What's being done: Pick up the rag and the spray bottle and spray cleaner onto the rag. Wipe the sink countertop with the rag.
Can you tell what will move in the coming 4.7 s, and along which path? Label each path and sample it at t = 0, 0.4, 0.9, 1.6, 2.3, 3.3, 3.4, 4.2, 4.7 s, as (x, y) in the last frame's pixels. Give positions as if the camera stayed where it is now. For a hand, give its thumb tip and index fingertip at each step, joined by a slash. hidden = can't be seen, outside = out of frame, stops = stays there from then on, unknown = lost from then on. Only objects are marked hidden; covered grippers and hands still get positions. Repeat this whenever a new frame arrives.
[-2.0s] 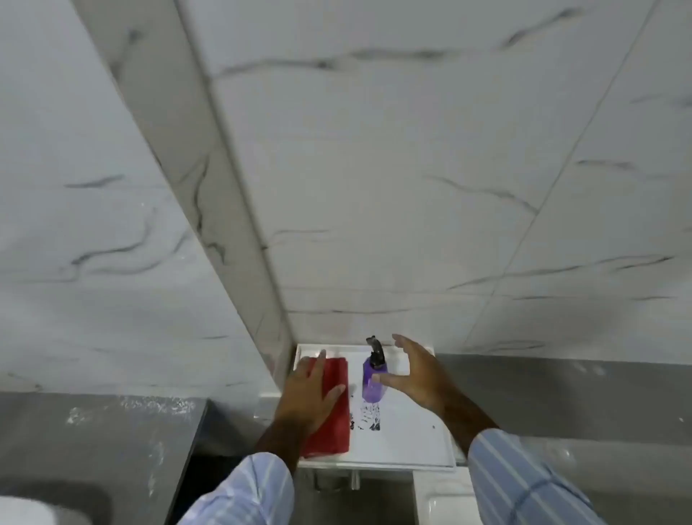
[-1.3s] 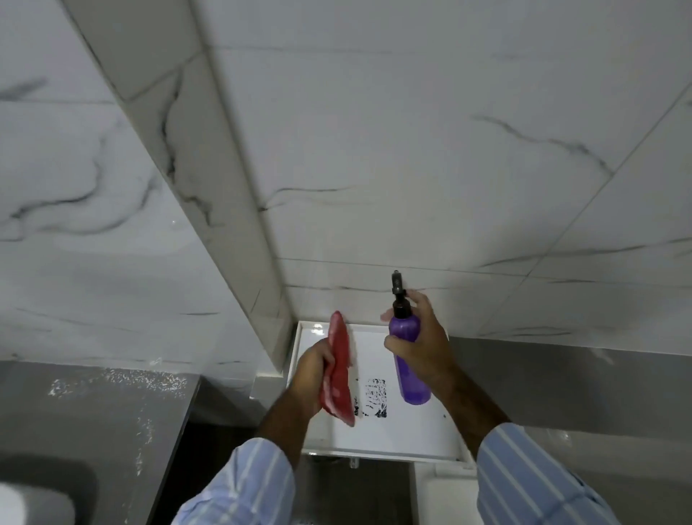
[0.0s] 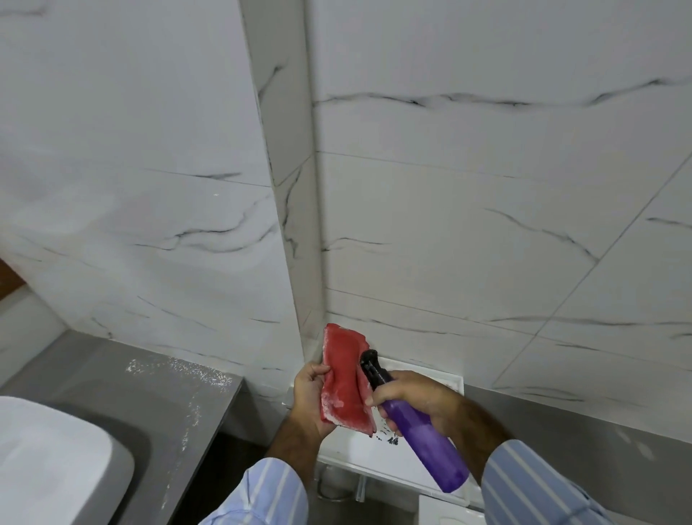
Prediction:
red rag: (346, 379) (336, 388) (316, 407) (173, 394) (115, 397) (189, 383) (199, 384) (120, 387) (154, 370)
purple spray bottle: (418, 430) (393, 393) (391, 394) hidden hidden hidden hidden hidden hidden
left hand: (333, 370)/(354, 362) (323, 380)/(340, 379) (301, 399)/(327, 393) (144, 420)/(165, 417) (79, 391)/(93, 389) (34, 386)/outside stops
right hand: (368, 408)/(372, 399) (378, 383)/(376, 377) (382, 388)/(414, 356) (182, 369)/(191, 354) (147, 422)/(138, 408) (168, 402)/(175, 375) (175, 403)/(185, 378) (103, 418)/(81, 408) (130, 383)/(128, 362)

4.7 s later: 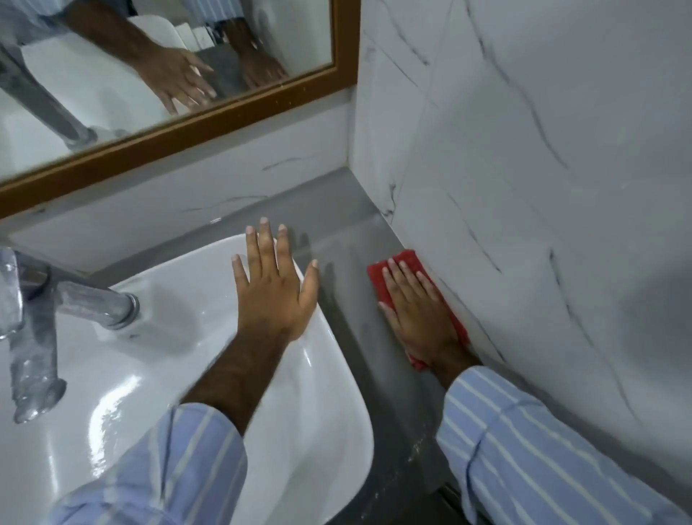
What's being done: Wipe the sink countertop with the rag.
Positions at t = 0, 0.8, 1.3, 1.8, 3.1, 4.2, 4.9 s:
red rag: (415, 305) (452, 404) (421, 455) (364, 504) outside outside outside
left hand: (311, 263)/(277, 227) (324, 302)/(277, 257) outside/(117, 515) outside outside unknown
right hand: (384, 302)/(392, 268) (414, 409)/(415, 364) (375, 461)/(378, 413) (329, 522)/(342, 472) outside outside outside

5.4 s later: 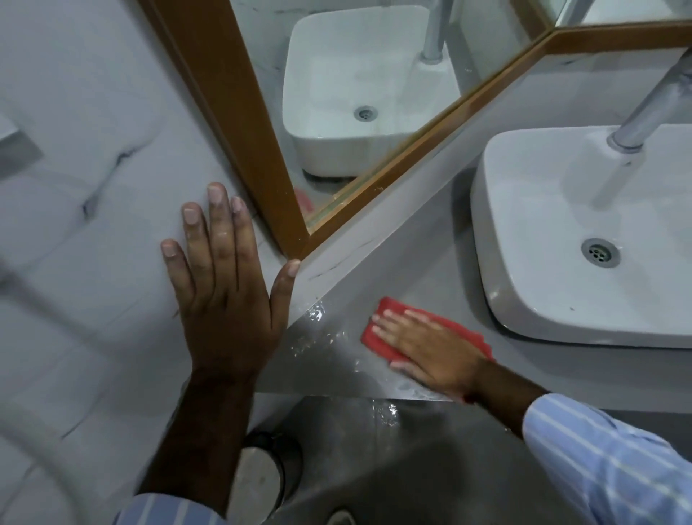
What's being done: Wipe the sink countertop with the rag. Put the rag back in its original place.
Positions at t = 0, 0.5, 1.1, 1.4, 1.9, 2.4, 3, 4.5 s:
red rag: (425, 340) (453, 363) (381, 353) (335, 376) (307, 376) (524, 382) (369, 376) (671, 484)
left hand: (285, 257)/(223, 201) (283, 259)/(225, 204) (288, 257)/(227, 202) (284, 258)/(227, 202) (287, 260)/(231, 204) (281, 258)/(226, 201) (285, 261)/(233, 203) (620, 430)/(602, 412)
right hand: (391, 361)/(378, 322) (416, 353)/(426, 317) (343, 333)/(368, 302) (300, 394)/(293, 353) (260, 401)/(259, 358) (498, 373)/(510, 346) (335, 394)/(333, 352) outside

